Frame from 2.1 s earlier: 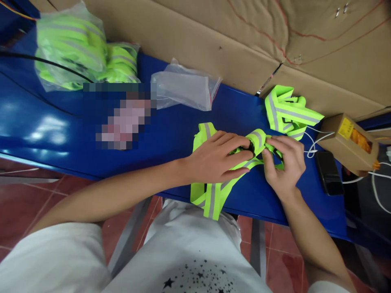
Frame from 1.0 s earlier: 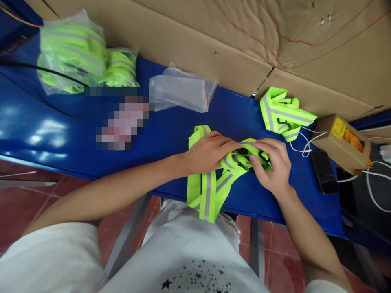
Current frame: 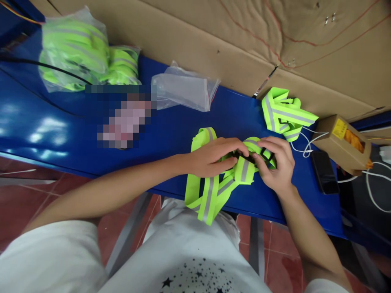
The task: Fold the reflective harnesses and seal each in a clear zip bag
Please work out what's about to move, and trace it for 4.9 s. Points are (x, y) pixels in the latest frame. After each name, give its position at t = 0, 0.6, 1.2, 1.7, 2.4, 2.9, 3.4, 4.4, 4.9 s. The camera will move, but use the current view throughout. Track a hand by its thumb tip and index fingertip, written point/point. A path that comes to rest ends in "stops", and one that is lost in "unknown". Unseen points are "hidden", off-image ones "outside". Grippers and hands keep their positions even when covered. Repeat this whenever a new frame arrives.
left hand: (238, 160)/(250, 160) (242, 167)/(246, 155) (232, 163)/(237, 153) (226, 157)/(233, 149) (234, 153)/(241, 151) (242, 158)/(239, 156) (238, 154)/(238, 156) (235, 154)/(238, 156) (234, 146)/(233, 148)
right hand: (254, 154)/(257, 144) (268, 146)/(268, 135) (237, 169)/(238, 154) (248, 159)/(243, 152) (245, 160)/(247, 141) (242, 163)/(244, 144) (247, 159)/(246, 146) stops

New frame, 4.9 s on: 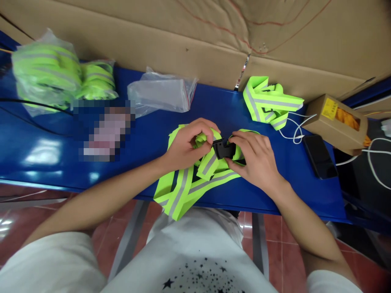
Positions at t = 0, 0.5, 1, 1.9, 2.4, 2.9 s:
neon yellow reflective harness with black buckle: (206, 168) (205, 170) (205, 170) (199, 165) (205, 167) (208, 159)
left hand: (211, 143)/(209, 145) (209, 146)/(212, 149) (210, 146)/(212, 149) (192, 114)/(184, 116) outside (39, 80)/(5, 56)
right hand: (230, 156)/(228, 142) (230, 157)/(229, 145) (229, 156)/(227, 149) (246, 147)/(256, 121) (381, 135)/(384, 148) outside

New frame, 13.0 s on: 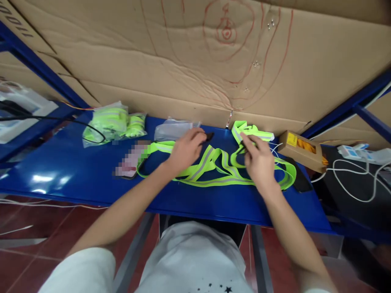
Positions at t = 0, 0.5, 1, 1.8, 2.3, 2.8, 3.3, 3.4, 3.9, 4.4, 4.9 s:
neon yellow reflective harness with black buckle: (214, 167) (218, 174) (221, 176) (216, 170) (226, 166) (229, 167) (241, 144) (246, 143) (245, 148) (246, 145) (241, 154)
left hand: (197, 146)/(204, 143) (210, 159)/(218, 158) (214, 160)/(221, 160) (210, 154)/(217, 153) (168, 160)/(162, 140) (154, 152)/(150, 136) (237, 137)/(251, 74) (227, 132)/(246, 93) (200, 154)/(211, 141) (200, 152)/(200, 157) (230, 155)/(221, 93)
right hand: (250, 152)/(240, 135) (237, 161)/(229, 143) (236, 161)/(232, 145) (224, 164)/(232, 137) (244, 154)/(246, 148) (245, 155)/(249, 147) (288, 103)/(286, 96) (292, 95)/(295, 88) (269, 112)/(272, 108) (277, 106)/(278, 106) (263, 111)/(261, 113)

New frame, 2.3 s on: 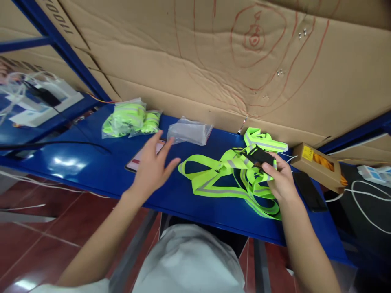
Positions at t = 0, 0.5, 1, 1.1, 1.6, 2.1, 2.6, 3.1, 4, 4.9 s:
neon yellow reflective harness with black buckle: (237, 173) (242, 175) (275, 159) (278, 158) (269, 160) (267, 156) (262, 165) (255, 168) (245, 153) (251, 156)
left hand: (180, 160)/(177, 139) (168, 151)/(166, 134) (284, 154)/(297, 85) (269, 147)/(284, 104) (222, 162)/(231, 148) (216, 157)/(216, 162) (251, 166)/(251, 100) (278, 160)/(276, 148) (265, 142)/(261, 129) (268, 153)/(268, 150)
right hand: (259, 163)/(261, 156) (261, 165)/(264, 156) (348, 122)/(336, 112) (343, 112)/(345, 103) (300, 124)/(302, 120) (307, 118)/(307, 119) (294, 123)/(288, 124) (279, 111)/(267, 113) (260, 122)/(257, 121) (271, 138)/(279, 120)

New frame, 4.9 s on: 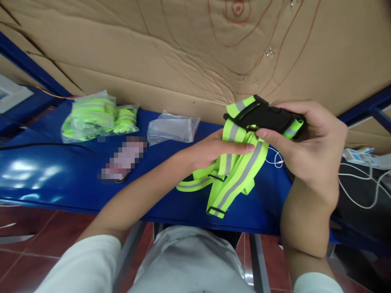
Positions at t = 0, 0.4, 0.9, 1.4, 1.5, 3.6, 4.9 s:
neon yellow reflective harness with black buckle: (241, 155) (232, 153) (238, 145) (248, 144) (245, 144) (238, 142) (238, 133)
left hand: (260, 151)/(260, 145) (259, 130)/(264, 136) (262, 149)/(264, 138) (264, 160)/(265, 156) (267, 163)/(268, 152) (235, 148)/(239, 111) (248, 153)/(251, 145)
right hand: (262, 132)/(272, 110) (250, 139)/(237, 125) (250, 133)/(253, 121) (272, 125)/(281, 108) (268, 131)/(264, 121) (245, 143)/(248, 114) (237, 129)/(252, 104)

